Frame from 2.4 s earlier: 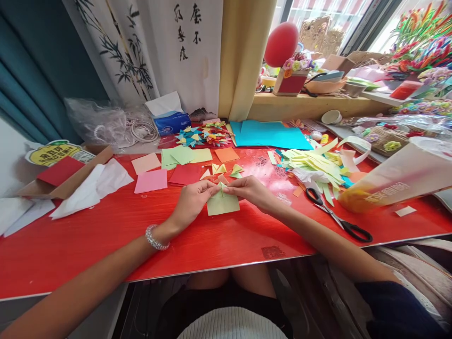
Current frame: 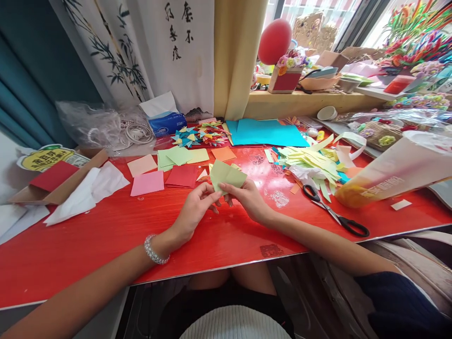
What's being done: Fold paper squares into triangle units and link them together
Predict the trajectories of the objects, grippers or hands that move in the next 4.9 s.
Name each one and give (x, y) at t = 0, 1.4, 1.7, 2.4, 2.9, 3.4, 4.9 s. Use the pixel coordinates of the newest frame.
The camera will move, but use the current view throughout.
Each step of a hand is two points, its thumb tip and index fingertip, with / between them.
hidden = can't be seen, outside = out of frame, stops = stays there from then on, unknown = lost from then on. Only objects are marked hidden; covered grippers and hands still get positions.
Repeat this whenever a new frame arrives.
light green folding paper square: (226, 177) (227, 187) (227, 187) (227, 186) (224, 196) (225, 192) (220, 191)
left hand: (223, 189)/(215, 196) (217, 186)/(219, 184) (217, 186)/(221, 184) (216, 186)/(224, 181) (221, 189)/(213, 198) (222, 188)/(218, 195) (220, 185)/(214, 192)
right hand: (221, 185)/(223, 190) (221, 195)/(224, 196) (221, 195)/(224, 197) (221, 190)/(223, 195) (219, 202)/(228, 206) (218, 198)/(225, 203) (223, 182)/(216, 184)

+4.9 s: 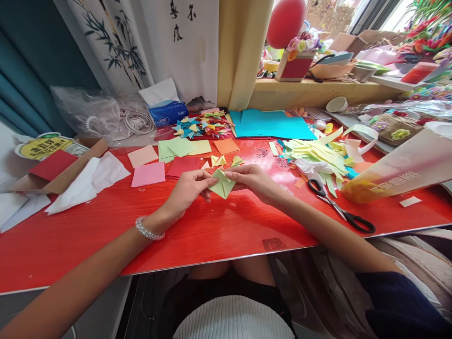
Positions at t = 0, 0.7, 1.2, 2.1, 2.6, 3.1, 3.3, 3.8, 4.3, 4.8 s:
light green folding paper square: (222, 184) (223, 184) (223, 186) (222, 194) (221, 198) (221, 175) (219, 173) (221, 174) (223, 173) (221, 179)
left hand: (222, 177)/(216, 185) (224, 181)/(216, 189) (224, 182)/(216, 189) (222, 178)/(216, 187) (222, 180)/(216, 190) (214, 168)/(210, 173) (213, 167)/(208, 173) (220, 172)/(220, 169) (220, 173)/(222, 171) (222, 178)/(219, 176)
right hand: (226, 174)/(219, 176) (224, 173)/(220, 185) (223, 176)/(220, 187) (219, 183)/(223, 193) (218, 187)/(220, 197) (225, 171)/(225, 178) (225, 172)/(223, 175) (227, 174)/(221, 176) (226, 174)/(224, 179) (224, 178)/(222, 180)

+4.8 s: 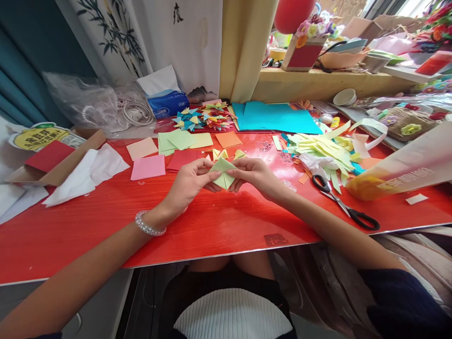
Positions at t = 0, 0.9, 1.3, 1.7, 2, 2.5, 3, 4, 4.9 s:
light green folding paper square: (223, 173) (219, 170) (219, 185) (222, 176) (217, 180) (217, 181) (221, 172) (223, 170) (223, 169)
left hand: (225, 172)/(221, 170) (222, 169)/(221, 161) (224, 175)/(226, 159) (223, 171)/(222, 177) (219, 169)/(221, 176) (220, 169)/(214, 182) (223, 170)/(222, 164) (218, 170)/(223, 166) (223, 171)/(223, 170)
right hand: (226, 172)/(224, 174) (228, 169)/(224, 170) (217, 195)/(218, 202) (220, 179)/(220, 188) (223, 176)/(226, 186) (219, 181)/(224, 190) (224, 174)/(225, 179) (232, 166)/(228, 166) (226, 171)/(230, 171)

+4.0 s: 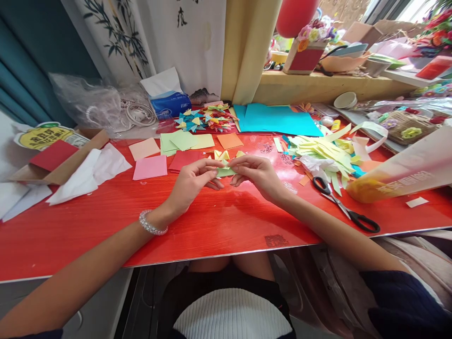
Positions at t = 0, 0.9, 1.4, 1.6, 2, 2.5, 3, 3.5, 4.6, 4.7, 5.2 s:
light green folding paper square: (225, 171) (225, 170) (225, 172) (224, 172) (225, 173) (225, 175) (224, 173) (226, 173) (222, 182) (221, 179) (218, 188)
left hand: (220, 171)/(225, 167) (224, 172)/(224, 171) (226, 174)/(219, 171) (225, 173)/(219, 168) (228, 173)/(223, 180) (228, 180)/(224, 183) (229, 179)/(229, 167) (224, 168)/(228, 167) (229, 175)/(229, 171) (230, 176)/(229, 168) (224, 179)/(226, 176)
right hand: (234, 168)/(229, 167) (228, 172)/(232, 172) (228, 172)/(230, 170) (226, 172)/(226, 176) (228, 172)/(228, 181) (227, 171)/(231, 179) (228, 171)/(228, 171) (229, 169)/(228, 180) (223, 190)/(220, 197) stops

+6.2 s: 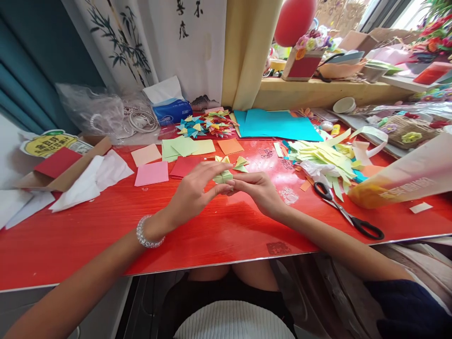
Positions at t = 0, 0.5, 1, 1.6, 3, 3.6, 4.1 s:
light green folding paper square: (224, 176) (217, 172) (227, 176) (224, 177) (214, 176) (217, 178) (219, 171)
left hand: (229, 186)/(235, 167) (226, 179)/(227, 173) (224, 175)/(223, 175) (225, 176)/(221, 181) (224, 176)/(221, 167) (226, 182)/(222, 184) (226, 175)/(228, 176)
right hand: (228, 183)/(224, 188) (232, 180)/(229, 178) (227, 183)/(229, 189) (224, 188)/(228, 196) (247, 156)/(242, 156) (247, 157)/(245, 156) (245, 160)/(241, 164)

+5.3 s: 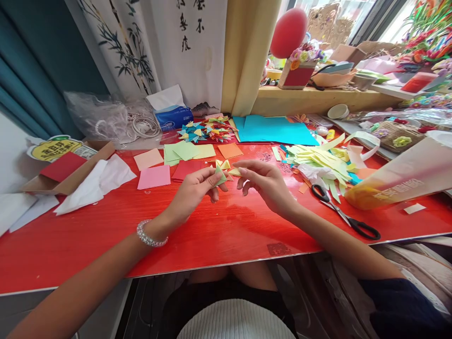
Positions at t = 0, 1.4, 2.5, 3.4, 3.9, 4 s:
yellow-green folded triangle unit: (235, 172) (244, 176) stops
left hand: (224, 173)/(228, 179) (226, 181)/(223, 178) (226, 184)/(225, 181) stops
right hand: (241, 171)/(233, 165) (243, 180)/(239, 176) (244, 182)/(236, 180) (243, 180)/(237, 176) (243, 184)/(237, 180) (243, 184)/(237, 180)

